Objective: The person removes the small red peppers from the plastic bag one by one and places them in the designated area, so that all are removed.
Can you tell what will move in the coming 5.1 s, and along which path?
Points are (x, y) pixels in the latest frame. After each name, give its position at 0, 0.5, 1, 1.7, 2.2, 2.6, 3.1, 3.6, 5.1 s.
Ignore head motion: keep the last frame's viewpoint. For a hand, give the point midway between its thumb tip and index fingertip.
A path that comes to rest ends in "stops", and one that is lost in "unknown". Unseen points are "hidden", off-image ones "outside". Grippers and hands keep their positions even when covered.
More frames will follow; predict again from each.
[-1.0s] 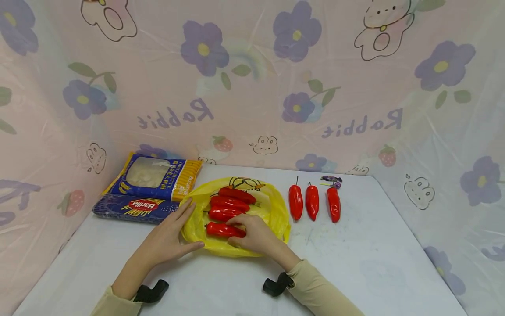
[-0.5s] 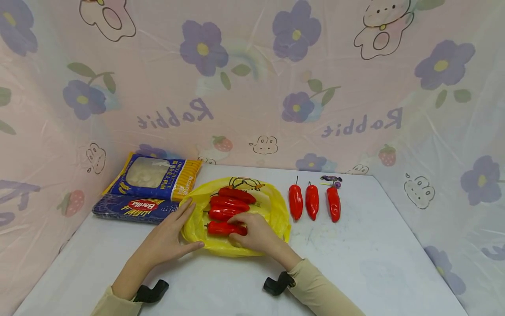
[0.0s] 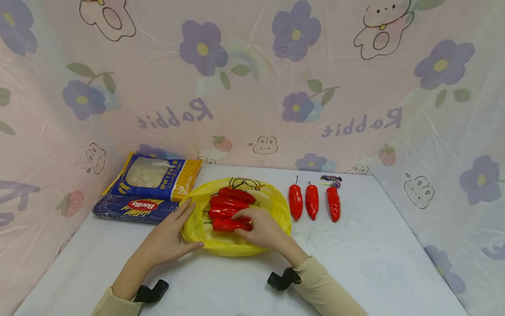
small red pepper: (232, 225) (240, 217) (248, 205) (256, 195) (269, 187) (291, 184) (320, 184) (348, 194) (359, 206)
right hand: (235, 228) (244, 221) (252, 209) (261, 198) (276, 190) (298, 188) (329, 187) (356, 191) (368, 206)

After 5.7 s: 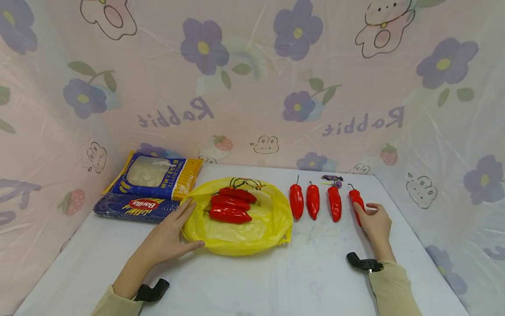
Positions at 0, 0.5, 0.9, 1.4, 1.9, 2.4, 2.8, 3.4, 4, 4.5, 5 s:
right hand: (368, 206) (371, 204) (371, 195) (363, 184) (355, 182) (327, 179) (300, 178) (273, 185) (241, 199) (229, 211) (229, 215)

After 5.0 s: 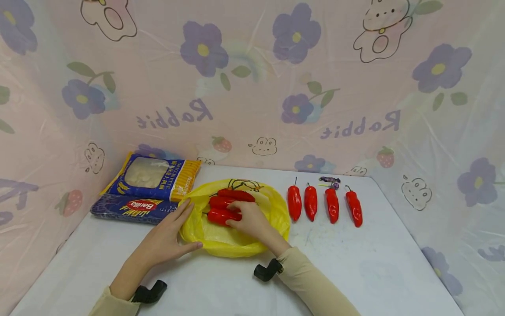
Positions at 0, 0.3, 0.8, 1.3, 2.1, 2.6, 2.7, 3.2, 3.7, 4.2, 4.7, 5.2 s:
small red pepper: (226, 218) (226, 219) (227, 219) (235, 217) (252, 205) (269, 201) (272, 200) (292, 202) (310, 210) (312, 227) (308, 234) (308, 234)
right hand: (227, 217) (228, 218) (229, 217) (237, 216) (256, 207) (273, 201) (277, 202) (297, 200) (315, 210) (318, 226) (312, 232) (312, 227)

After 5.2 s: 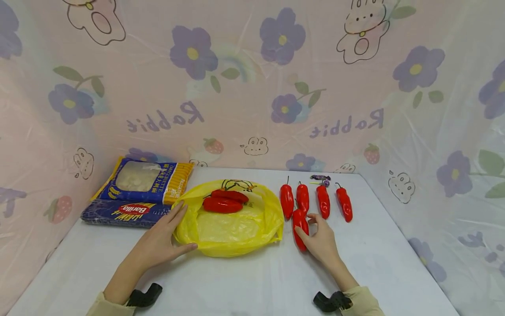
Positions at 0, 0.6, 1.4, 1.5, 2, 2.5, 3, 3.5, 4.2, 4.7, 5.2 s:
right hand: (305, 224) (302, 220) (299, 204) (294, 201) (248, 195) (221, 200) (220, 202) (221, 203) (221, 214) (223, 214) (229, 215)

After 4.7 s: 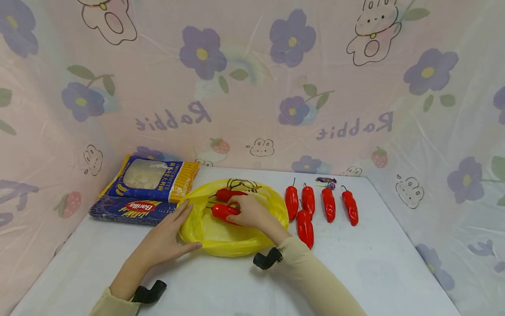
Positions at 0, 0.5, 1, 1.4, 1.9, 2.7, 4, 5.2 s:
small red pepper: (227, 213) (233, 214) (238, 214) (244, 212) (261, 209) (290, 208) (328, 231) (325, 233)
right hand: (228, 214) (233, 215) (239, 215) (245, 214) (262, 211) (294, 209) (333, 228) (330, 229)

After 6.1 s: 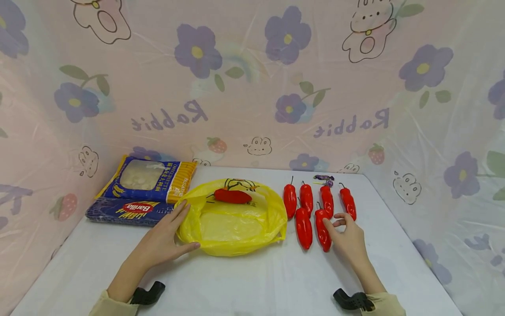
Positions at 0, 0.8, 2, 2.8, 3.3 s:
right hand: (332, 221) (291, 201) (230, 200) (233, 196) (231, 200)

